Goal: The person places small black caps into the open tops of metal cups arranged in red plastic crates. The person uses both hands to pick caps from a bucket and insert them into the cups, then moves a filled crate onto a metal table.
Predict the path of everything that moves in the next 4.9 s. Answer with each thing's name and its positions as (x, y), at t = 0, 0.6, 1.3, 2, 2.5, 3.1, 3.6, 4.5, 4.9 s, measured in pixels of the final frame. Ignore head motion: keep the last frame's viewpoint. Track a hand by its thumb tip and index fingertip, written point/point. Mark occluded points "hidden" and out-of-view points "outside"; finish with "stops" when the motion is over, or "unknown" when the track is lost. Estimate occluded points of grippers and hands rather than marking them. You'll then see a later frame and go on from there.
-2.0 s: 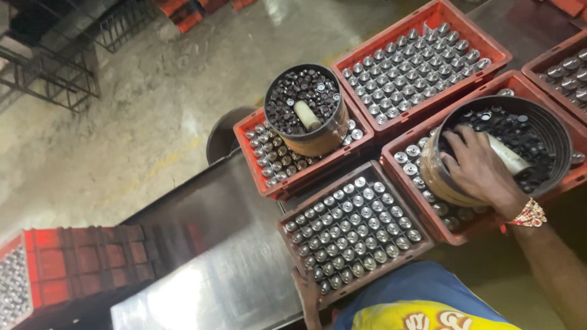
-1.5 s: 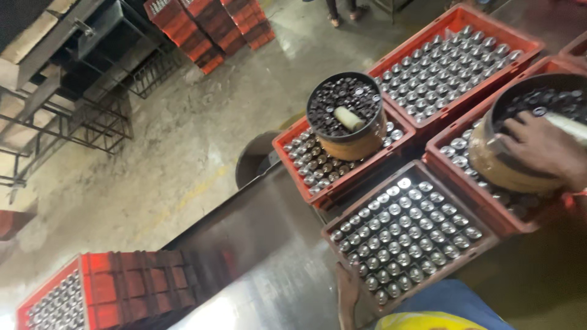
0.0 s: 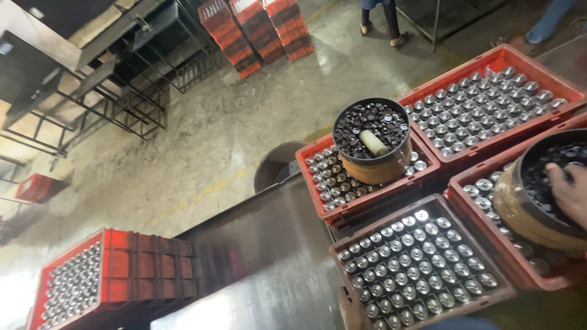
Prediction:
handful of small black caps: hidden hidden (398, 254) (377, 274) hidden hidden (380, 297) (357, 292) (346, 310)
small black cap: hidden hidden hidden hidden hidden hidden hidden (396, 227) (363, 247)
left hand: (359, 280)/(351, 276) (356, 273)/(336, 267) (376, 246)/(391, 231) (364, 256)/(374, 247) (360, 288)/(376, 280) (381, 283)/(394, 278) (367, 285)/(376, 278) (343, 283)/(351, 273) (330, 304)/(337, 294)
right hand: (539, 156)/(545, 173) (580, 179)/(569, 195) (406, 225)/(393, 236) (375, 249)/(369, 258) (359, 298)/(357, 296) (362, 292)/(360, 284) (385, 266)/(384, 261) (380, 216)/(390, 212) (349, 246)/(347, 235)

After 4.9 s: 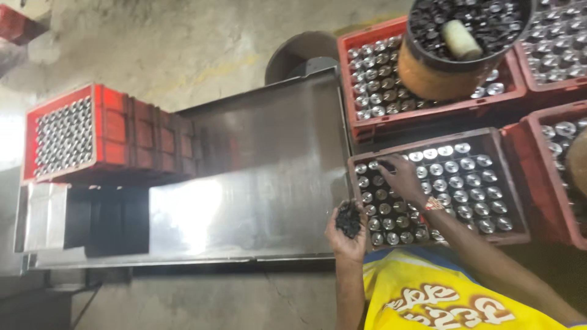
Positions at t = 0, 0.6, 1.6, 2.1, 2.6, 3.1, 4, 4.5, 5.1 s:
handful of small black caps: (349, 219) (338, 214) (334, 205) (337, 204) (325, 202) (311, 196) (314, 194) (339, 199) (342, 201)
small black cap: (385, 166) (359, 169) stops
left hand: (333, 211)/(343, 204) (324, 206)/(334, 198) (319, 198)/(332, 186) (322, 194)/(334, 186) (311, 195)/(321, 187) (299, 187)/(308, 180) (302, 186)/(310, 180) (325, 192)/(337, 184) (328, 195)/(340, 186)
right hand: (373, 162)/(374, 151) (353, 174)/(352, 166) (343, 219)/(344, 208) (354, 223)/(355, 214) (363, 160)/(368, 154) (363, 159)/(368, 153) (368, 168)/(364, 160) (343, 213)/(345, 202) (356, 218)/(350, 206)

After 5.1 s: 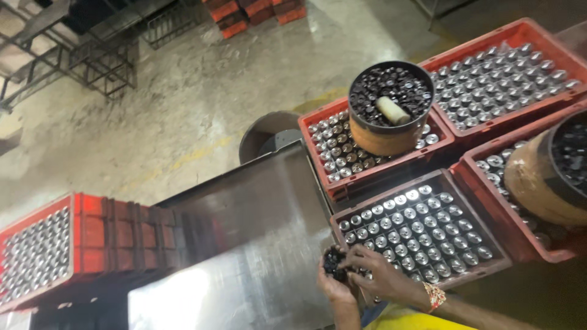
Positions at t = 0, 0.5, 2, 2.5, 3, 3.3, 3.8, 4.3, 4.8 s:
handful of small black caps: (334, 262) (328, 263) (320, 260) (318, 258) (322, 258) (324, 260) (322, 262) stops
small black cap: hidden (349, 275) (368, 217) (358, 212) (367, 214) stops
small black cap: hidden hidden hidden hidden hidden hidden (340, 273) (384, 219) (384, 215)
left hand: (319, 259)/(328, 247) (313, 257)/(322, 248) (306, 255)/(312, 246) (303, 251)/(311, 240) (308, 252)/(320, 242) (310, 255)/(321, 245) (307, 257)/(315, 249) (304, 262)/(311, 254) (305, 261)/(311, 252)
right hand: (351, 277)/(342, 266) (344, 284)/(342, 269) (358, 214)/(358, 208) (353, 216)/(353, 214) (327, 277)/(328, 269) (330, 281)/(330, 271) (333, 283)/(333, 274) (373, 222)/(374, 217) (374, 211)/(378, 207)

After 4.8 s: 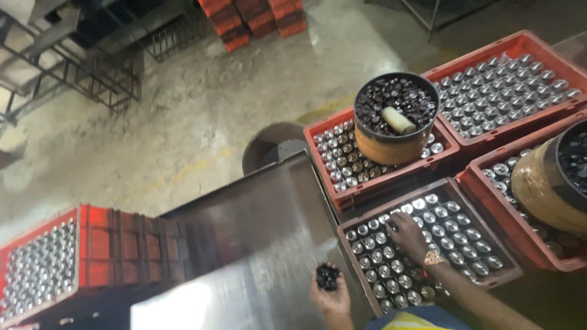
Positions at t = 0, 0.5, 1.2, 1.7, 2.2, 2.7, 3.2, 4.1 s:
handful of small black caps: (327, 277) (326, 273) (323, 275) (337, 267) (335, 267) (350, 268) (342, 285) (356, 276)
small black cap: hidden hidden hidden hidden (352, 284) (408, 240) (397, 215) (396, 213)
left hand: (311, 272)/(317, 262) (311, 265)/(317, 257) (307, 267)/(315, 257) (322, 262)/(330, 251) (322, 260)/(333, 251) (337, 261)/(345, 256) (327, 281)/(332, 275) (341, 269)/(351, 256)
right hand: (381, 220)/(385, 216) (382, 216)/(384, 211) (382, 217)/(380, 211) (349, 260)/(349, 253) (344, 292)/(344, 281) (392, 245)/(395, 237) (388, 213)/(391, 209) (375, 280)/(372, 268)

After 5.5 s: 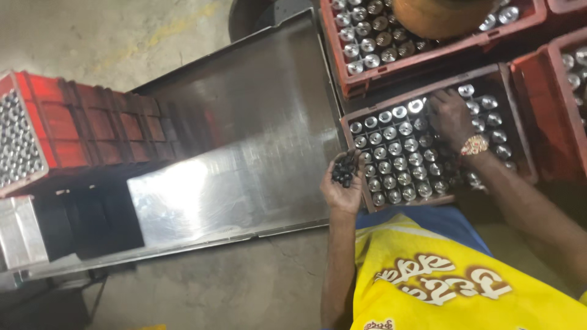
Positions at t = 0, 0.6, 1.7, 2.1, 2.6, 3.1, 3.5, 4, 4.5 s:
handful of small black caps: (345, 171) (359, 162) (346, 164) (348, 167) (342, 171) (344, 164) (362, 162) (372, 168) (377, 170)
small black cap: hidden hidden (376, 164) (441, 129) (461, 96) (448, 96) stops
left hand: (331, 163)/(342, 154) (349, 155)/(360, 143) (333, 156)/(344, 146) (335, 162)/(343, 153) (330, 164)/(339, 155) (332, 157)/(340, 149) (349, 154)/(360, 143) (359, 156)/(372, 145) (367, 157)/(385, 146)
right hand: (424, 105)/(425, 101) (377, 176)/(375, 164) (367, 169)/(372, 158) (421, 126)/(424, 122) (442, 90)/(449, 86) (442, 97)/(443, 93) (385, 158)/(381, 147) (389, 165)/(387, 155) (395, 170)/(396, 162)

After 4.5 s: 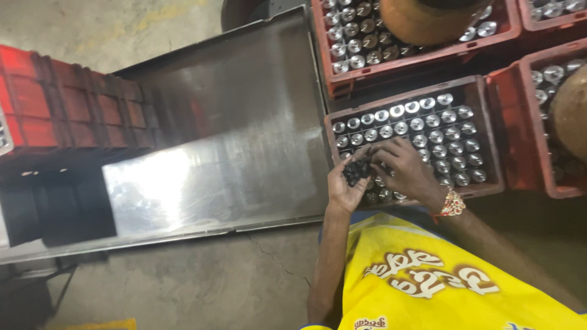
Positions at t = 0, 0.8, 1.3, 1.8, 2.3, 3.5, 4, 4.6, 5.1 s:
handful of small black caps: (357, 171) (345, 172) (349, 171) (345, 176) (322, 183) (320, 180) (321, 178) (322, 178) (329, 179)
small black cap: (378, 165) (444, 103) stops
small black cap: hidden hidden hidden (363, 155) (350, 141) (344, 140) stops
small black cap: hidden hidden hidden hidden hidden (356, 149) (361, 138) stops
left hand: (348, 157)/(365, 147) (336, 162)/(352, 152) (339, 158)/(358, 147) (338, 160)/(356, 149) (312, 173)/(326, 161) (310, 169)/(323, 154) (310, 169)/(323, 153) (312, 167)/(327, 151) (319, 168)/(335, 151)
right hand: (373, 171)/(374, 163) (438, 105)/(441, 108) (402, 126)/(399, 119) (363, 162)/(363, 153) (343, 142)/(343, 136) (355, 153)/(354, 145) (359, 138)/(359, 132) (356, 136)/(358, 133) (343, 178)/(336, 167)

